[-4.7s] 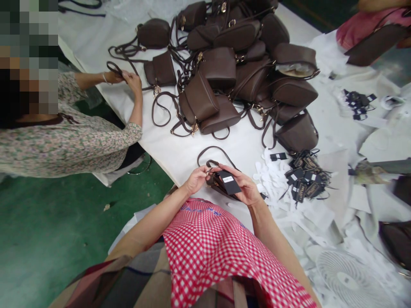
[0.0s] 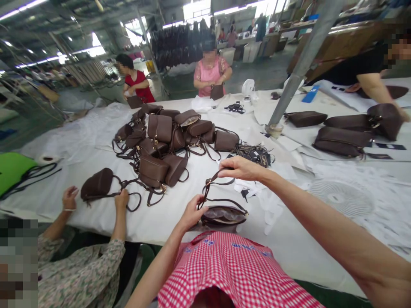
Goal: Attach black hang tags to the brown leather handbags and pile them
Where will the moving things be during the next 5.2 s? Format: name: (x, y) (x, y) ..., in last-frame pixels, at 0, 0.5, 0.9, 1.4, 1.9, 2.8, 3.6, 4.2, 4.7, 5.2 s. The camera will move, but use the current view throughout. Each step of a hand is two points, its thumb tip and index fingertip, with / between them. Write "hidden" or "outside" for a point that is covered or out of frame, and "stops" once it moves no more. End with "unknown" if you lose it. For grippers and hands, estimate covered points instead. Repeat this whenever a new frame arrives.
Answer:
brown leather handbag with strap: (223, 217) (218, 216) (215, 215) (216, 214) (215, 215) (214, 209) (220, 207) (220, 203) (223, 203) (222, 209)
black hang tag: hidden (188, 224) (186, 224) (187, 223) hidden hidden (190, 219) (195, 216) (195, 217) hidden
left hand: (208, 207)/(208, 200) (164, 187)/(172, 182) (184, 181)/(190, 187) (199, 199)/(195, 197) (192, 182)/(197, 186) (205, 187)/(201, 192) (211, 197)/(209, 196) (202, 179)/(198, 185) (211, 185)/(205, 190) (210, 190)/(205, 194)
right hand: (217, 175)/(223, 177) (227, 189)/(236, 195) (210, 185)/(220, 192) (217, 183)/(219, 185) (201, 193)/(199, 193) (208, 186)/(203, 178) (207, 184)/(205, 182) (256, 208)/(257, 208) (245, 206)/(242, 205) (245, 209)/(242, 207)

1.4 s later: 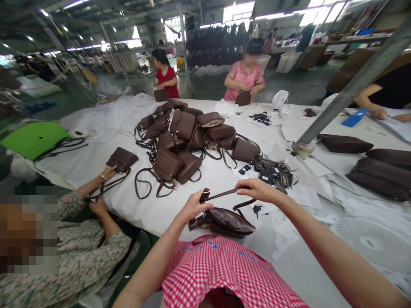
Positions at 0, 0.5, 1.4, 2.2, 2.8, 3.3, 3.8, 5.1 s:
brown leather handbag with strap: (229, 222) (227, 224) (227, 217) (233, 217) (234, 212) (237, 214) (236, 219) (224, 221)
black hang tag: (196, 223) hidden hidden (199, 220) (203, 218) (204, 219) hidden (192, 223)
left hand: (213, 203)/(208, 200) (210, 184)/(213, 189) (222, 193)/(216, 196) (226, 204)/(223, 202) (219, 184)/(213, 188) (228, 192)/(220, 195) (226, 196)/(219, 199) (224, 205)/(226, 196)
right hand: (235, 192)/(237, 194) (215, 197)/(212, 197) (224, 191)/(219, 183) (225, 190)/(222, 187) (268, 227)/(268, 227) (255, 222)/(252, 220) (255, 225)/(252, 222) (223, 195)/(224, 203)

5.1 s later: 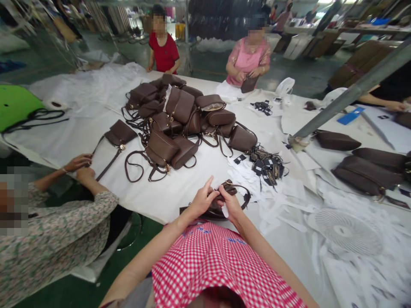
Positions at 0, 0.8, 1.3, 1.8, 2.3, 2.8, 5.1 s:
brown leather handbag with strap: (218, 210) (216, 208) (220, 210) (221, 211) (223, 211) (225, 209) (216, 200)
white paper strip: (222, 205) (218, 194) (221, 192) (223, 195) (218, 197) (223, 184) hidden
left hand: (220, 194)/(222, 185) (217, 187)/(217, 193) (217, 191)/(221, 184) (218, 195)/(224, 193) (215, 195)/(218, 194) (222, 207)/(230, 195) (218, 215)/(215, 219)
right hand: (220, 185)/(219, 192) (218, 201)/(214, 190) (219, 191)/(221, 197) (221, 191)/(224, 193) (218, 191)/(217, 192) (224, 176)/(224, 183) (213, 208)/(214, 205)

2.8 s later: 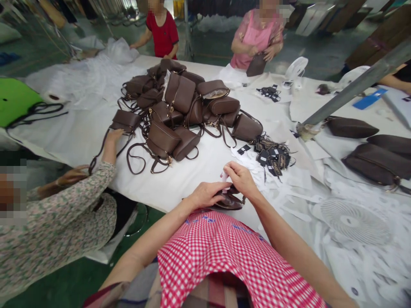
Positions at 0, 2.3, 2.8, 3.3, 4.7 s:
brown leather handbag with strap: (226, 201) (217, 192) (217, 193) (221, 194) (227, 194)
left hand: (224, 199)/(231, 187) (219, 207)/(217, 210) (217, 205)/(214, 207) (216, 200)/(215, 200) (218, 190)/(223, 191)
right hand: (225, 168)/(225, 175) (214, 199)/(216, 196) unknown

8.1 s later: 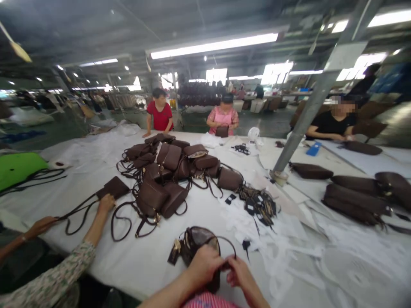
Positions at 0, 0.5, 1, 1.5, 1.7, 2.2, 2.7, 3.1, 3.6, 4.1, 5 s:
brown leather handbag with strap: (200, 255) (205, 245) (206, 247) (204, 249) (206, 248) (205, 248) (215, 258) (221, 255) (222, 258) (233, 255) (243, 256)
black hang tag: (174, 254) (181, 244) (183, 244) (181, 246) (180, 247) (179, 247) (180, 249) (182, 251) (184, 253) hidden hidden
left hand: (224, 265)/(220, 264) (221, 256)/(225, 253) (222, 258)/(224, 258) (222, 260)/(221, 260) (221, 261)/(221, 262) (207, 244)/(209, 246) (198, 238)/(197, 243) (201, 251)/(202, 252) (206, 268)/(210, 255) (225, 287)/(234, 267) (236, 292)/(246, 279)

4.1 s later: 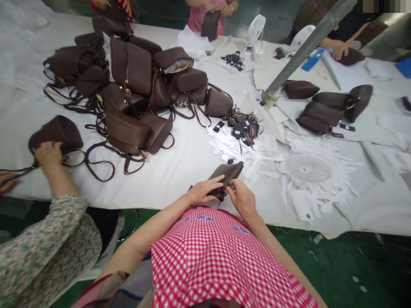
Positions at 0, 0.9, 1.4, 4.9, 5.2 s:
brown leather handbag with strap: (225, 178) (232, 177) (232, 175) hidden (218, 188)
left hand: (218, 199)/(226, 186) (226, 199)/(233, 190) (227, 197)/(232, 187) unknown
right hand: (228, 187)/(228, 185) (231, 189)/(233, 189) (229, 191)/(232, 194) unknown

